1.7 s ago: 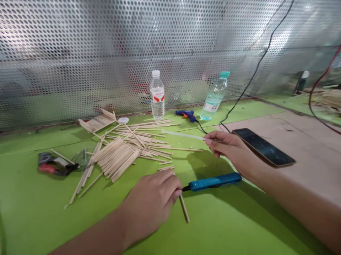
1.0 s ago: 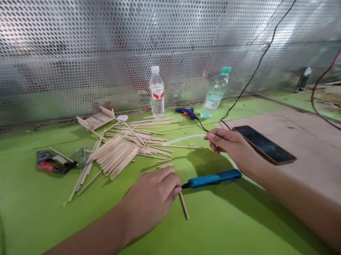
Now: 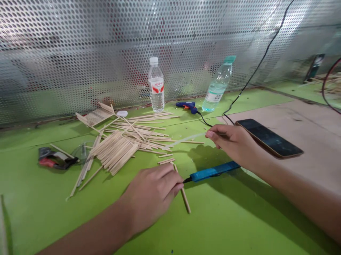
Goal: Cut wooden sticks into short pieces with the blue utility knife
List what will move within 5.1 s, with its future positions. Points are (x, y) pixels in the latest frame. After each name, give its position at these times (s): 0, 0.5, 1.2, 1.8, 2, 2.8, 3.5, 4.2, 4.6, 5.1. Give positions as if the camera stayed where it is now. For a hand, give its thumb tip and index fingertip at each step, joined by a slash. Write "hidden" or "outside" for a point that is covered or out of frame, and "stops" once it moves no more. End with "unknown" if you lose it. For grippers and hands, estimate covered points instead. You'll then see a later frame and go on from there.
translucent hot glue stick: (188, 138) (188, 134) (191, 133) (196, 130) (198, 132) (196, 130) (196, 133) (197, 131) (196, 128) (198, 120)
right hand: (206, 133)/(208, 139) (208, 130)/(210, 136) (210, 129)/(211, 134) (218, 127)/(219, 131) (219, 129)/(221, 134) (219, 132)/(218, 134) (218, 133)/(220, 134) (218, 130)/(221, 139) (214, 128)/(217, 132) (218, 121)/(221, 125)

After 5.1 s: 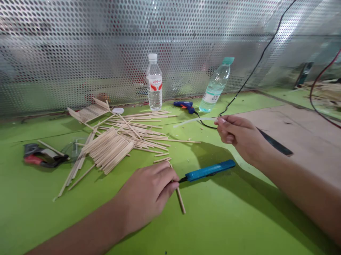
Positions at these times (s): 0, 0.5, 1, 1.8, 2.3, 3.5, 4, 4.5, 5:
translucent hot glue stick: (196, 120) (195, 114) (194, 129) (189, 138) (190, 131) (190, 119) (187, 130) (190, 122) (217, 98)
right hand: (215, 121)/(218, 125) (211, 124)/(216, 126) (211, 131)/(215, 133) (207, 142)/(208, 145) (208, 133)/(208, 137) (210, 127)/(210, 129) (206, 130)/(208, 134) (208, 127)/(208, 128) (218, 120)/(217, 122)

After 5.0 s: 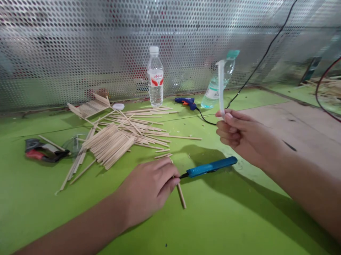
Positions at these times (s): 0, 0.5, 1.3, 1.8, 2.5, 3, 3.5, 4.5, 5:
translucent hot glue stick: (221, 92) (229, 106) (242, 110) (219, 140) (218, 148) (213, 154) (211, 154) (208, 154) (207, 156)
left hand: (175, 179)/(177, 182) (174, 178)/(176, 182) (174, 178)/(177, 181) (174, 178)/(176, 182) (175, 179)/(177, 182) (173, 178)/(176, 182) (168, 171)/(171, 175) (178, 172)/(184, 159) (176, 170)/(180, 159)
right hand: (221, 115)/(220, 117) (231, 113)/(230, 109) (238, 109)/(232, 107) (204, 138)/(202, 138) (198, 145)/(194, 148) (194, 154)/(191, 156) (192, 156)/(189, 159) (189, 158)/(185, 161) (189, 160)/(184, 163)

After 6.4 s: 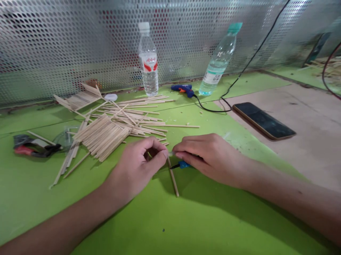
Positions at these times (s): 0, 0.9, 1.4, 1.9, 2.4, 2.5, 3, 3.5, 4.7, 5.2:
left hand: (168, 151)/(166, 157) (173, 154)/(174, 153) (173, 154)/(171, 155) (171, 154)/(173, 150) (176, 167)/(172, 167) (176, 168)/(172, 169) (177, 162)/(168, 165) (175, 159)/(172, 161) (170, 152)/(167, 161) (169, 150)/(165, 160)

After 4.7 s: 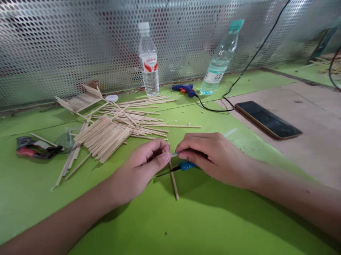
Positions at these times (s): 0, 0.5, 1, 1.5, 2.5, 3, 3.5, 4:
translucent hot glue stick: (203, 146) (206, 144) (206, 146) (207, 147) (201, 139) (199, 132) (196, 132) (182, 135)
left hand: (172, 153)/(168, 162) (171, 151)/(166, 161) (170, 151)/(168, 156) (174, 156)/(173, 161) (164, 146)/(168, 152) (161, 143)/(160, 155) (157, 153)/(143, 163) (156, 143)/(155, 132)
right hand: (180, 152)/(177, 155) (182, 151)/(181, 154) (184, 152)/(181, 155) (182, 153)/(181, 157) (190, 145)/(176, 148) (192, 144)/(185, 152) (193, 143)/(186, 151) (192, 144)/(190, 150)

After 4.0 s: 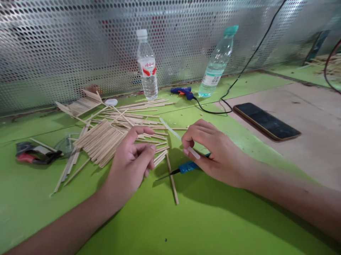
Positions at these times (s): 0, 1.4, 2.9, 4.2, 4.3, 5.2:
left hand: (155, 146)/(154, 136) (166, 152)/(163, 143) (173, 166)/(173, 161) (172, 174)/(177, 166) (172, 173)/(177, 167) (174, 173)/(178, 171)
right hand: (191, 147)/(189, 153) (187, 143)/(195, 146) (178, 163)/(176, 159) (186, 151)/(185, 157) (187, 149)/(187, 155) unknown

